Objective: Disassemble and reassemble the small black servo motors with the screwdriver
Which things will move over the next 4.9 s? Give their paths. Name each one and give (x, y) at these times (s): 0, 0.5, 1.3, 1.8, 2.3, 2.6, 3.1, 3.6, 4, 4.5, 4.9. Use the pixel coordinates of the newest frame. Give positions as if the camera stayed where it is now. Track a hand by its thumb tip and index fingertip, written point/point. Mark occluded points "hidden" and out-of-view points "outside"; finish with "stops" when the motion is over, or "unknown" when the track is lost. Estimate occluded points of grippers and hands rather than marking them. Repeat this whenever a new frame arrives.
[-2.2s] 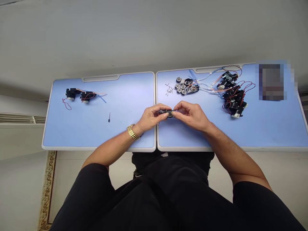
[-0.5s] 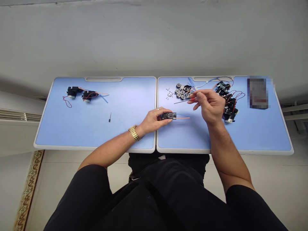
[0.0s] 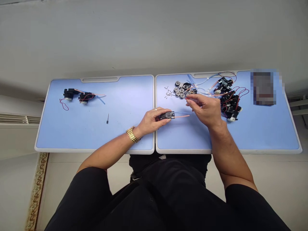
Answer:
small red-handled screwdriver: (188, 98) (186, 99) (188, 97) (188, 98) (189, 98) (189, 101) (190, 106) (189, 107) (189, 107) stops
right hand: (187, 100)/(185, 99) (186, 101)/(184, 100) (191, 97)/(189, 100) (191, 98)/(189, 100) (192, 97)/(191, 100) (191, 98)/(191, 102) (194, 100)/(193, 107) (190, 102)/(191, 108) (190, 103)/(191, 108) (191, 105)/(190, 109) (193, 107)/(191, 113)

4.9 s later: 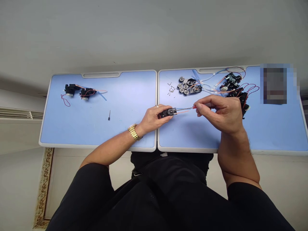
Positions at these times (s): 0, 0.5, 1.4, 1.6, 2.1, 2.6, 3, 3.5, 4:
small red-handled screwdriver: (193, 107) (190, 109) (179, 107) (177, 108) (177, 107) (177, 107) stops
right hand: (198, 104)/(195, 110) (194, 108)/(192, 113) (177, 108)/(186, 109) (178, 106)/(183, 109) (179, 107)/(180, 108) (179, 106)/(179, 107) (177, 105)/(180, 105) stops

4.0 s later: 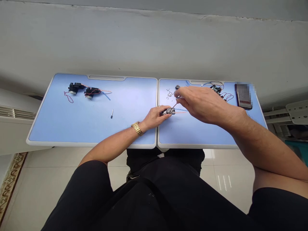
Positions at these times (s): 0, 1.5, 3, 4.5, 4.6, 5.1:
right hand: (178, 100)/(179, 103) (178, 101)/(180, 104) (178, 104)/(179, 107) (172, 103)/(180, 103) (173, 101)/(182, 102) (177, 103)/(185, 102)

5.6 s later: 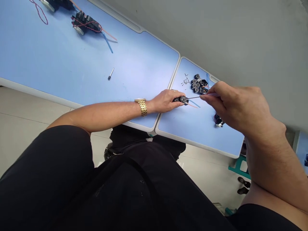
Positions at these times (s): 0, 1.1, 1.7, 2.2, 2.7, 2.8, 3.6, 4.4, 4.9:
right hand: (205, 96)/(209, 99) (210, 98)/(209, 101) (202, 100)/(212, 106) (201, 96)/(210, 100) (205, 97)/(212, 100) (207, 97)/(209, 98) (205, 99)/(206, 100) (199, 96)/(202, 97) (198, 98)/(203, 97)

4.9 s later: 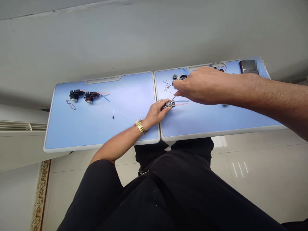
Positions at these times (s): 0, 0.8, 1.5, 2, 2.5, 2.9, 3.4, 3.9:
small red-handled screwdriver: (176, 96) (174, 97) (174, 98) (174, 98) (188, 80) (182, 93) (172, 95) (171, 94)
right hand: (177, 97)/(183, 93) (175, 97)/(182, 94) (174, 95)/(179, 95) (168, 97)/(175, 96) (191, 79)/(191, 81) (187, 88)/(183, 88) (173, 103)/(171, 99) (172, 106)/(170, 98)

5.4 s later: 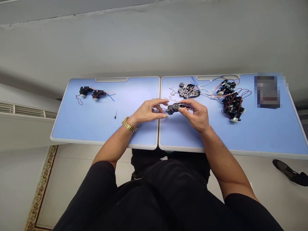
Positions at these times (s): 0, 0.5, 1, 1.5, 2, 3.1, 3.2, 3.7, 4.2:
black servo motor with orange and blue leads: (175, 108) (168, 116) (123, 100) (115, 92) (115, 89) stops
small red-handled screwdriver: (178, 102) (169, 110) (171, 108) (173, 108) (174, 109) (176, 108) (178, 108) stops
black servo motor with white wheel and red wire: (236, 114) (236, 114) (236, 114) (236, 114) (236, 114) (236, 114) (236, 114) (236, 114) (235, 121)
left hand: (167, 117)/(170, 105) (168, 121)/(167, 116) (125, 102)/(125, 101) (116, 91)/(115, 94) (115, 92)/(114, 84) (157, 89)/(157, 97) (157, 90)/(158, 97) (162, 93)/(162, 100) (163, 95)/(164, 101)
right hand: (178, 108)/(178, 105) (172, 117)/(172, 112) (174, 113)/(171, 110) (174, 113)/(171, 110) (173, 113)/(171, 111) (179, 109)/(176, 108) (180, 109)/(176, 109) (222, 110)/(221, 112) (235, 125)/(241, 128)

